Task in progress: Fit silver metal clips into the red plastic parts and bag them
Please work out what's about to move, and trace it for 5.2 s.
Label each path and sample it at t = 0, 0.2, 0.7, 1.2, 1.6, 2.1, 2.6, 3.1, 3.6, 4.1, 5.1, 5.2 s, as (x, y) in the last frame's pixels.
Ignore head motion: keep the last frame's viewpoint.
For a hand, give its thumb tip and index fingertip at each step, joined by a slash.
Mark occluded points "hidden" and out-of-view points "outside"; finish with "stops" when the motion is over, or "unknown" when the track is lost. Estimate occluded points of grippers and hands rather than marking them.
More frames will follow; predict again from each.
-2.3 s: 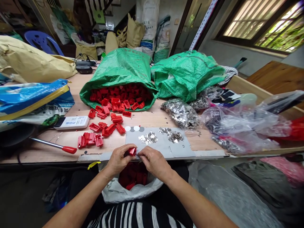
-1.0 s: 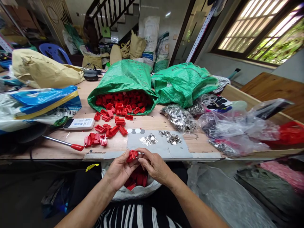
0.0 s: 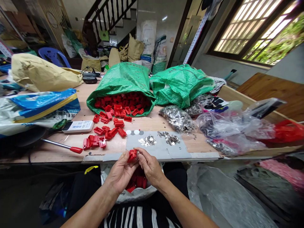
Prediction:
red plastic part: (112, 133) (112, 133) (112, 133) (112, 133) (112, 133) (115, 137) (117, 141) (120, 145) (133, 150) (134, 155) (135, 160) (135, 161)
small yellow-handled screwdriver: hidden hidden hidden hidden hidden hidden hidden (168, 140) (161, 144) (150, 155) stops
left hand: (129, 152)/(131, 151) (130, 152)/(129, 152) (130, 151)/(127, 155) (133, 156)/(130, 159) (138, 179)/(139, 173) (118, 138)/(117, 130) (114, 136)/(116, 134) (120, 143)/(121, 138) (131, 148)/(132, 141) (138, 159)/(132, 149) (139, 165)/(134, 155) (139, 166)/(135, 155)
right hand: (139, 155)/(133, 150) (138, 155)/(133, 147) (137, 154)/(132, 148) (145, 153)/(138, 149) (164, 139)/(165, 139) (163, 137)/(163, 138) (164, 140)/(163, 140) (164, 139)/(164, 138) (156, 142)/(156, 143) (143, 155)/(143, 156) (143, 157)/(145, 158) (142, 158)/(145, 160)

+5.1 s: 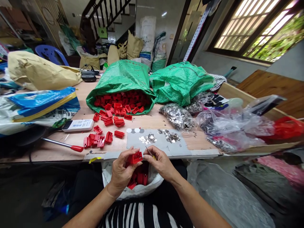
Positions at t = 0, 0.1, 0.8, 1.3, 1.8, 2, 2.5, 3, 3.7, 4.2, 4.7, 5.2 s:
red plastic part: (136, 158) (136, 159) (140, 168) (131, 155) (129, 155) (128, 154) (128, 154) (129, 154) (134, 149) stops
small yellow-handled screwdriver: (151, 154) (151, 155) (150, 162) (151, 145) hidden hidden hidden hidden (147, 148) (145, 152) (147, 152) (141, 154)
left hand: (140, 163)/(135, 153) (140, 164)/(136, 153) (144, 173)/(142, 162) (135, 158)/(128, 151) (133, 157)/(127, 151) (132, 156)/(127, 151) (132, 156)/(127, 150) (133, 156)/(127, 150) (134, 149)/(133, 140) (136, 150)/(136, 141) (137, 156)/(139, 147) (138, 155)/(140, 147)
right hand: (144, 155)/(146, 156) (143, 156)/(146, 157) (146, 169)/(147, 164) (146, 147)/(146, 146) (145, 142)/(145, 142) (147, 140)/(146, 140) (146, 141)/(145, 140) (146, 141)/(145, 141) (142, 149)/(141, 150) (142, 155)/(140, 153) (146, 154)/(142, 151) (144, 156)/(140, 155)

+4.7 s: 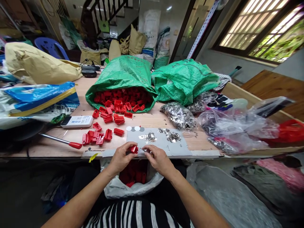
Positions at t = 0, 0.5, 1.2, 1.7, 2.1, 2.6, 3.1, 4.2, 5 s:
red plastic part: (133, 149) (135, 149) (134, 150) (134, 155) (135, 157) hidden hidden hidden hidden
red plastic part: (119, 132) (119, 132) (119, 132) (119, 132) (119, 132) (119, 132) (120, 133) (130, 157) (134, 155)
small yellow-handled screwdriver: (147, 151) (141, 153) (142, 152) hidden hidden hidden hidden hidden (174, 138)
left hand: (137, 154)/(138, 145) (137, 154)/(140, 146) (137, 155)/(138, 148) (130, 149)/(130, 151) (132, 150)/(134, 151) (133, 163)/(133, 160) (124, 153)/(125, 151) (133, 157)/(129, 151) (135, 155)/(134, 147)
right hand: (146, 153)/(141, 149) (143, 155)/(140, 154) (143, 154)/(140, 152) (139, 160)/(134, 150) (141, 153)/(135, 156) (131, 145)/(128, 141) (123, 137)/(123, 135) (167, 135)/(166, 135) (171, 139)/(170, 139)

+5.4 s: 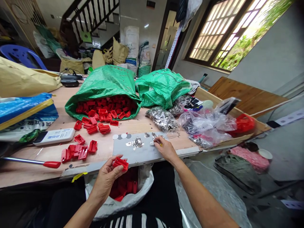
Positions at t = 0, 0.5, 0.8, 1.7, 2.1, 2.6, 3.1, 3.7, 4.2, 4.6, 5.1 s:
red plastic part: (121, 164) (122, 165) (129, 162) (142, 155) (132, 160) (131, 165) (130, 169) (129, 175) (129, 178) (120, 165) (119, 164)
small yellow-handled screwdriver: (159, 142) (157, 146) (156, 148) (163, 148) (145, 158) (141, 162) (144, 161) (141, 166) (140, 168) (138, 163) (136, 158)
left hand: (122, 164)/(121, 156) (124, 165)/(123, 158) (135, 166)/(133, 159) (144, 159)/(144, 151) (135, 164)/(134, 154) (135, 168)/(133, 157) (134, 172)/(132, 160) (134, 177)/(133, 167) (132, 183)/(133, 171) (124, 168)/(121, 160) (123, 167)/(121, 159)
right hand: (156, 143)/(154, 142) (155, 145)/(153, 144) (152, 148)/(151, 148) (158, 147)/(157, 146) (142, 158)/(139, 159) (137, 163)/(135, 165) (137, 165)/(140, 164) (134, 172)/(137, 167) (136, 178)/(137, 169) (137, 149)/(136, 149) (136, 146)/(134, 146)

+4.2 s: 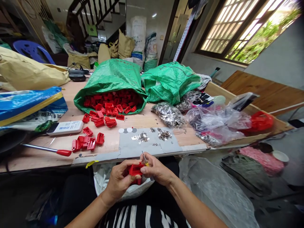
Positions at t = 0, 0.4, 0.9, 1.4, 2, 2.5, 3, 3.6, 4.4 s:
red plastic part: (136, 170) (127, 157) (126, 156) (127, 155) (128, 157) (128, 155) (127, 151) stops
small yellow-handled screwdriver: (145, 161) (144, 156) (142, 151) (141, 147) (141, 150) (142, 149) (140, 149) (137, 155) (135, 152)
left hand: (138, 174)/(139, 163) (130, 161)/(128, 153) (129, 159)/(127, 152) (131, 158)/(128, 151) (132, 159)/(130, 151) (132, 158)/(129, 149) (130, 155)/(130, 145) (130, 155)/(132, 145) (130, 155)/(132, 148)
right hand: (141, 170)/(142, 162) (143, 143)/(142, 143) (142, 140)/(140, 140) (132, 148)/(134, 150) (132, 152)/(136, 155) (134, 151)/(139, 154) (139, 152)/(136, 149) (137, 156)/(134, 155) (136, 153)/(134, 154)

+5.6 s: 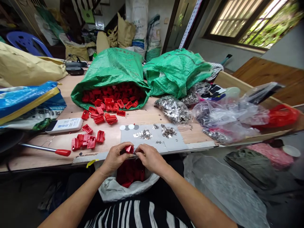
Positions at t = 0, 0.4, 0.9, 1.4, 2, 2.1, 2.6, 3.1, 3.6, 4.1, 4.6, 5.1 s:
red plastic part: (129, 149) (126, 149) (128, 154) (131, 162) hidden hidden hidden hidden hidden hidden hidden hidden
red plastic part: hidden hidden hidden hidden hidden hidden hidden hidden (109, 124) (126, 152) (128, 152) (131, 159)
small yellow-handled screwdriver: hidden (142, 150) hidden hidden hidden hidden hidden hidden (168, 142) (164, 141) (151, 151) (144, 158)
small bunch of red plastic parts: (85, 141) (85, 141) (85, 141) (85, 141) (85, 135) (87, 135) (108, 134) (106, 133) (104, 137) stops
left hand: (132, 154)/(133, 146) (131, 152)/(129, 145) (124, 148)/(127, 150) (130, 156)/(131, 158) (104, 137)/(94, 128) (105, 136)/(95, 127) (118, 127)/(112, 118) (114, 127)/(114, 120) (114, 125)/(112, 122) (124, 149)/(128, 148) (126, 151)/(127, 147) (135, 164)/(131, 154)
right hand: (138, 153)/(136, 154) (143, 153)/(138, 150) (135, 158)/(129, 151) (137, 154)/(132, 156) (125, 156)/(122, 158) (126, 156)/(123, 158) (138, 154)/(134, 155) (148, 153)/(144, 155) (165, 144)/(164, 141) (161, 142)/(160, 141) (144, 151)/(144, 151) (141, 160)/(139, 161)

